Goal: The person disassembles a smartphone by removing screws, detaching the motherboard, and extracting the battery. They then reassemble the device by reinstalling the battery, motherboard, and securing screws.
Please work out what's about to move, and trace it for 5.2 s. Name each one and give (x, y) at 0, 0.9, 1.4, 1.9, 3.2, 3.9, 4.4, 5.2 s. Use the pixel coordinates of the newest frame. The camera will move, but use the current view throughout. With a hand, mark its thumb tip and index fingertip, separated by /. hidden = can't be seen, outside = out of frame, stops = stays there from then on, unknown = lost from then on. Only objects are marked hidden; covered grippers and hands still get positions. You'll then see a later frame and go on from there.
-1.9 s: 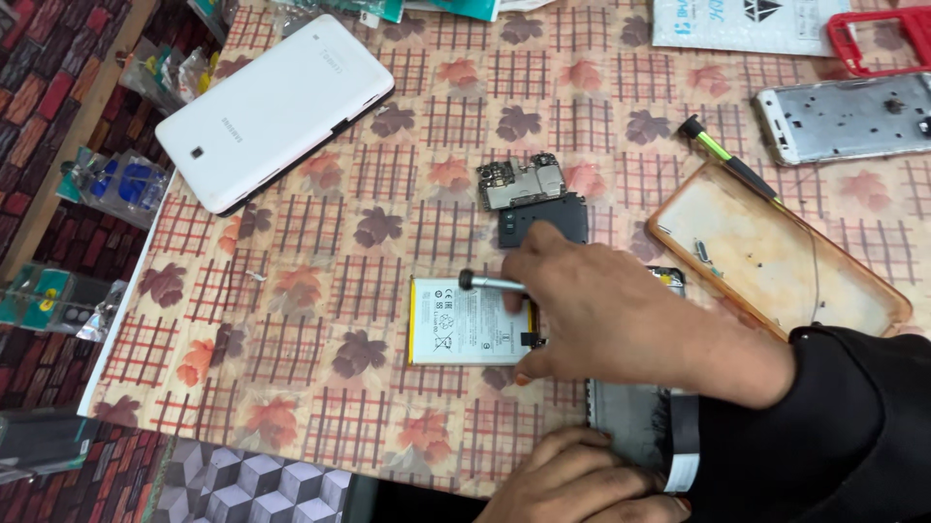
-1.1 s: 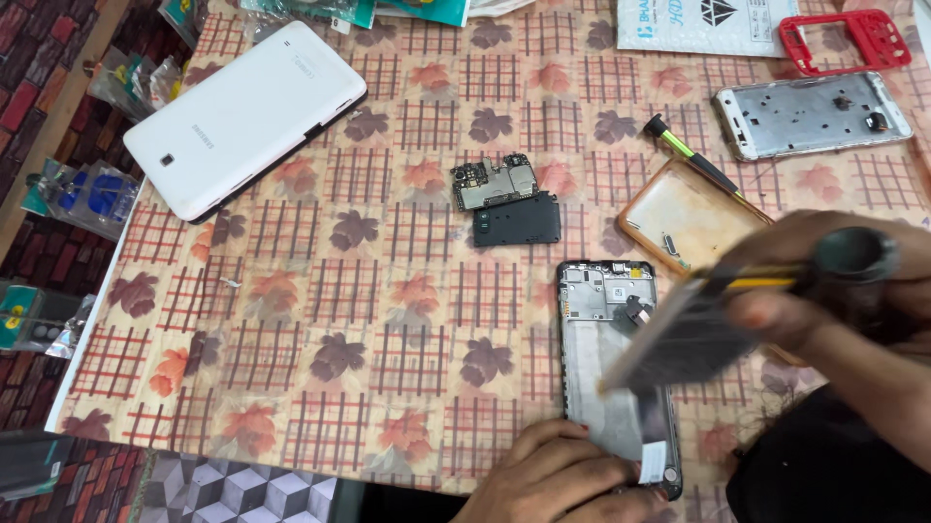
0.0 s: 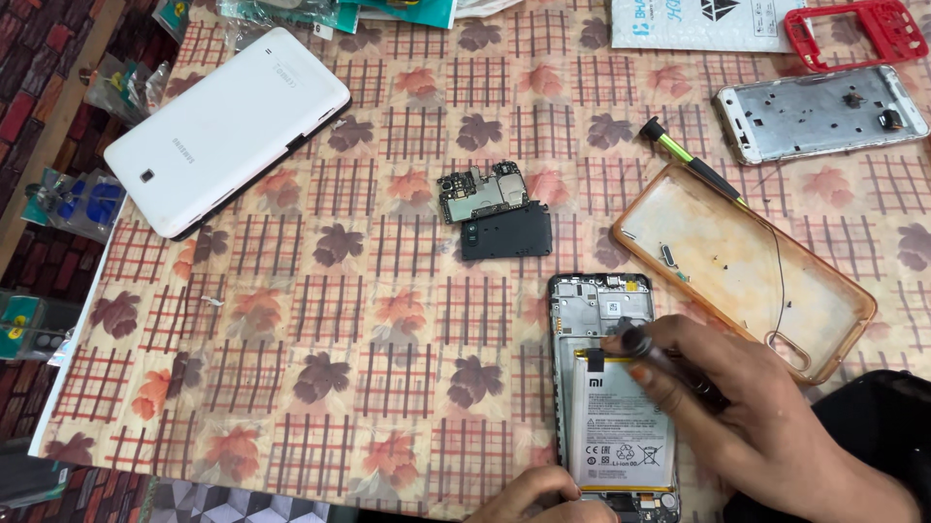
phone motherboard: (483, 190) (483, 190) (483, 190) (483, 190) (609, 285) (607, 314) (635, 279) (606, 264)
silver screwdriver with black cap: (676, 368) (695, 340) (728, 367) (725, 269) (642, 257) (631, 288) (685, 246) (686, 232)
small black speaker module: hidden (684, 404) (701, 413) stops
left hand: outside/(596, 520) (627, 513)/(632, 495) (630, 499)/(623, 488) (625, 521)/(619, 509) outside/(624, 505) stops
right hand: (642, 381)/(631, 349) (677, 378)/(665, 324) (739, 434)/(691, 354) (670, 299)/(672, 277) (624, 278)/(616, 263) (635, 309)/(606, 278) (677, 283)/(640, 260) (638, 253)/(637, 267)

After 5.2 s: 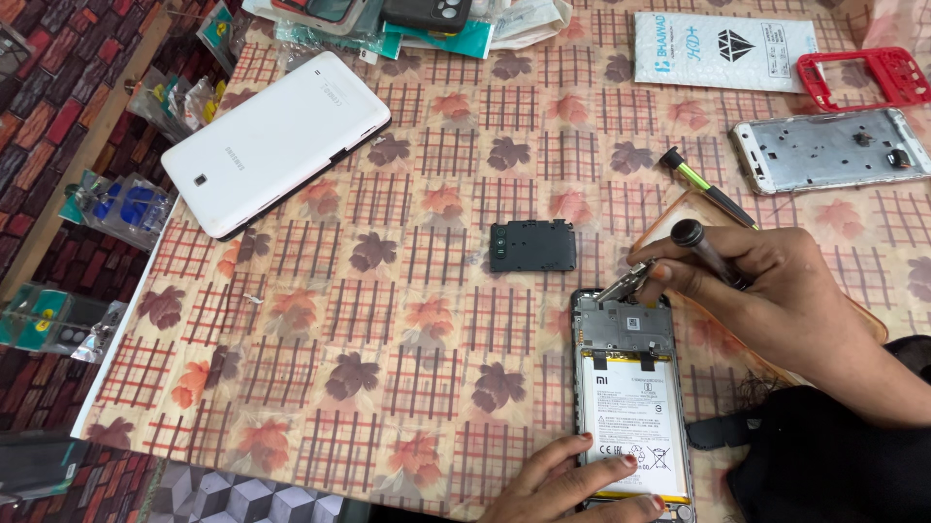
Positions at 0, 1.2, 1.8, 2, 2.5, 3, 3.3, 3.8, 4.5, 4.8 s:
phone motherboard: (628, 283) (624, 305) (620, 317) (620, 317) (643, 313) (630, 286) (628, 310) (624, 322) (620, 324) (627, 324)
silver screwdriver with black cap: (710, 256) (689, 275) (672, 281) (672, 281) (722, 291) (698, 276) (691, 272) (689, 260) (674, 285) (701, 336)
right hand: (663, 274)/(660, 288) (652, 305)/(636, 270) (645, 307)/(629, 281) (645, 309)/(621, 283) (674, 326)/(651, 307) (669, 300)/(658, 266) (654, 296)/(641, 272) (646, 296)/(639, 288) (642, 312)/(627, 257) (686, 355)/(678, 329)

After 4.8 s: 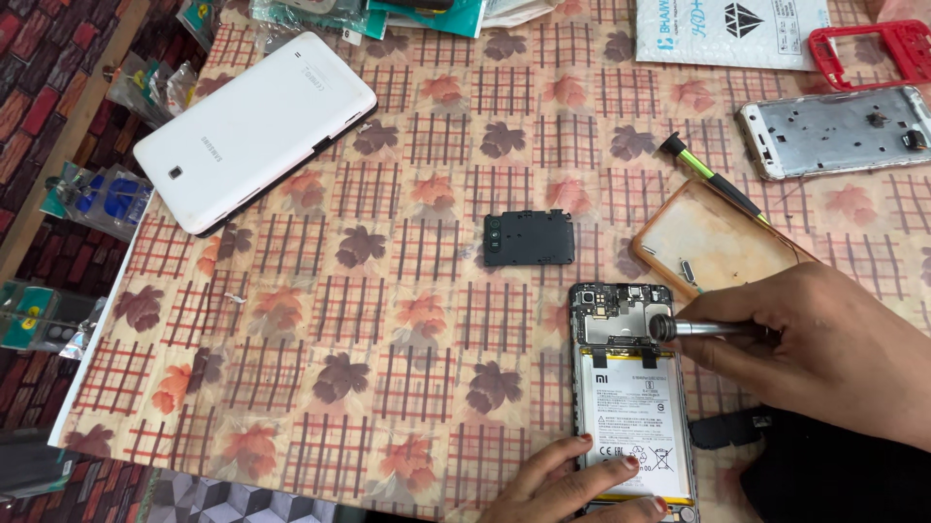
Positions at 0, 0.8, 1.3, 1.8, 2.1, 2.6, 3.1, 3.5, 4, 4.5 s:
silver screwdriver with black cap: (706, 330) (691, 360) (681, 408) (676, 395) (695, 408) (807, 291) (728, 417) (711, 412) (692, 407) (677, 402)
left hand: outside/(646, 521) outside outside/(646, 506) outside/(646, 506) (620, 518)/(640, 496) (727, 508)/(736, 479) (633, 376)/(657, 341) (629, 374)/(625, 329) (608, 371)/(593, 354) (600, 360)/(592, 349)
right hand: (690, 349)/(682, 321) (695, 379)/(658, 347) (705, 416)/(663, 362) (701, 405)/(663, 354) (715, 407)/(661, 349) (781, 316)/(740, 317) (701, 393)/(687, 368) (654, 405)/(647, 344) (664, 411)/(650, 352) (681, 409)/(676, 337)

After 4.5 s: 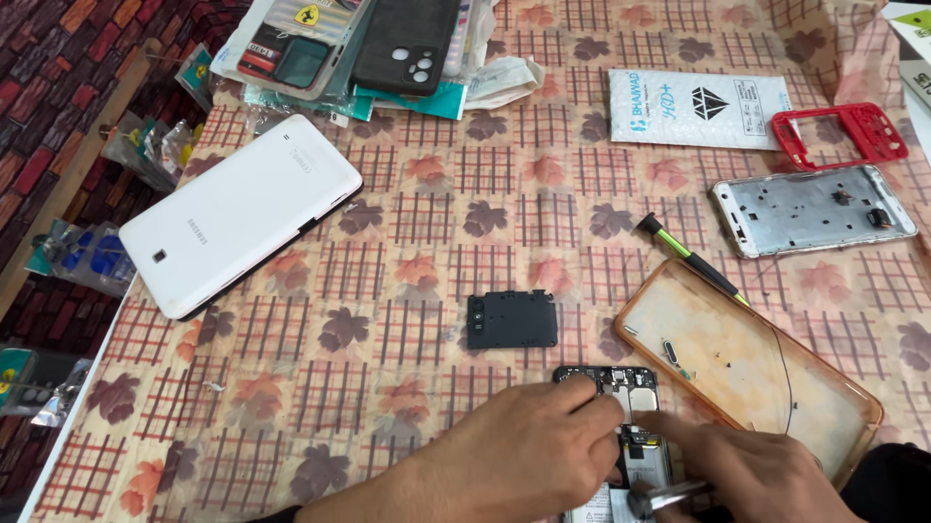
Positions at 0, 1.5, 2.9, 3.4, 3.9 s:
silver screwdriver with black cap: (666, 495) (673, 498) outside (672, 520) (664, 514)
left hand: (585, 466)/(576, 452) (588, 475)/(598, 457) (573, 457)/(578, 449) (568, 464)/(567, 461) (570, 461)/(569, 456)
right hand: (671, 502)/(663, 423) (686, 505)/(678, 461) (685, 505)/(642, 447) (685, 504)/(645, 433) (664, 504)/(637, 431)

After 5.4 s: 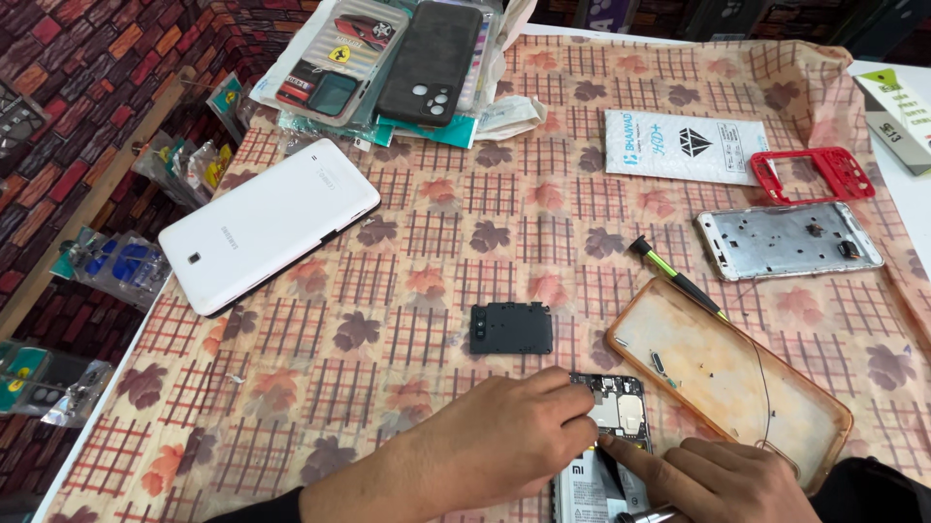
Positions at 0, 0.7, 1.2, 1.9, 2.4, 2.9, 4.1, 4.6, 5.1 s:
black motherboard cover plate: (511, 328) (511, 328) (511, 328) (511, 328) (513, 328) (536, 346) (602, 432) (604, 423) (609, 425)
silver screwdriver with black cap: (646, 517) hidden hidden (661, 507) (793, 506) (767, 450) (725, 477) (719, 467) (812, 460)
left hand: (557, 454)/(560, 443) (581, 481)/(563, 456) (571, 469)/(560, 448) (552, 408)/(589, 375) (502, 304)/(495, 280) (551, 378)/(544, 304) (594, 478)/(599, 405) (595, 471)/(598, 406) (602, 470)/(609, 401)
right hand: (651, 495)/(622, 436) (657, 479)/(623, 433) (666, 495)/(624, 430) (673, 484)/(634, 422) (746, 499)/(732, 443) (724, 430)/(741, 474) (680, 458)/(682, 476) (683, 449)/(677, 470) (788, 411)/(723, 424)

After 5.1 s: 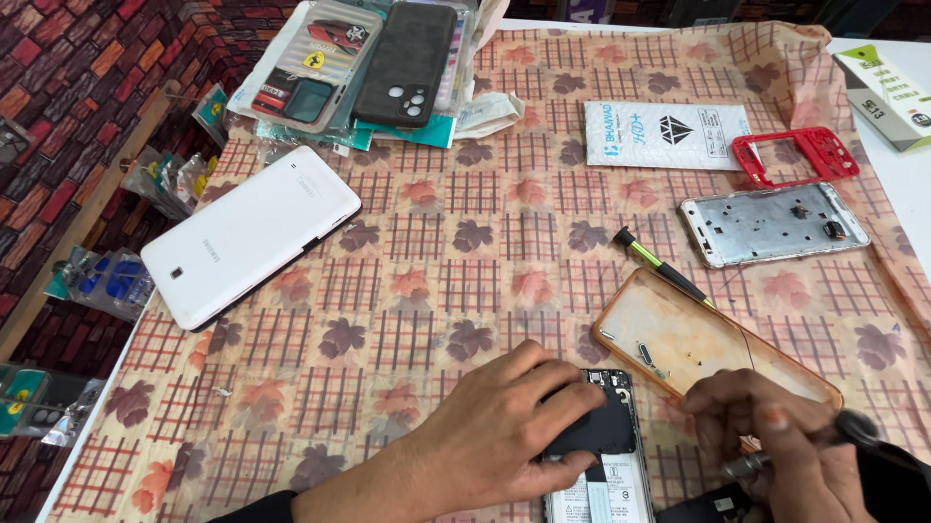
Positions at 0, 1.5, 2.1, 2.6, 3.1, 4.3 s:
black motherboard cover plate: (594, 423) (591, 397) (591, 398) stops
silver screwdriver with black cap: (797, 447) (711, 360) (685, 384) (675, 393) (683, 380) (709, 395)
left hand: (586, 468)/(590, 399) (573, 433)/(563, 398) (572, 435)/(568, 371) (579, 454)/(571, 389) (583, 448)/(573, 401) (582, 455)/(579, 361)
right hand: (770, 399)/(710, 415) (710, 380)/(689, 347) (684, 404)/(676, 371) (678, 414)/(667, 377) (683, 403)/(668, 372) (695, 410)/(690, 403)

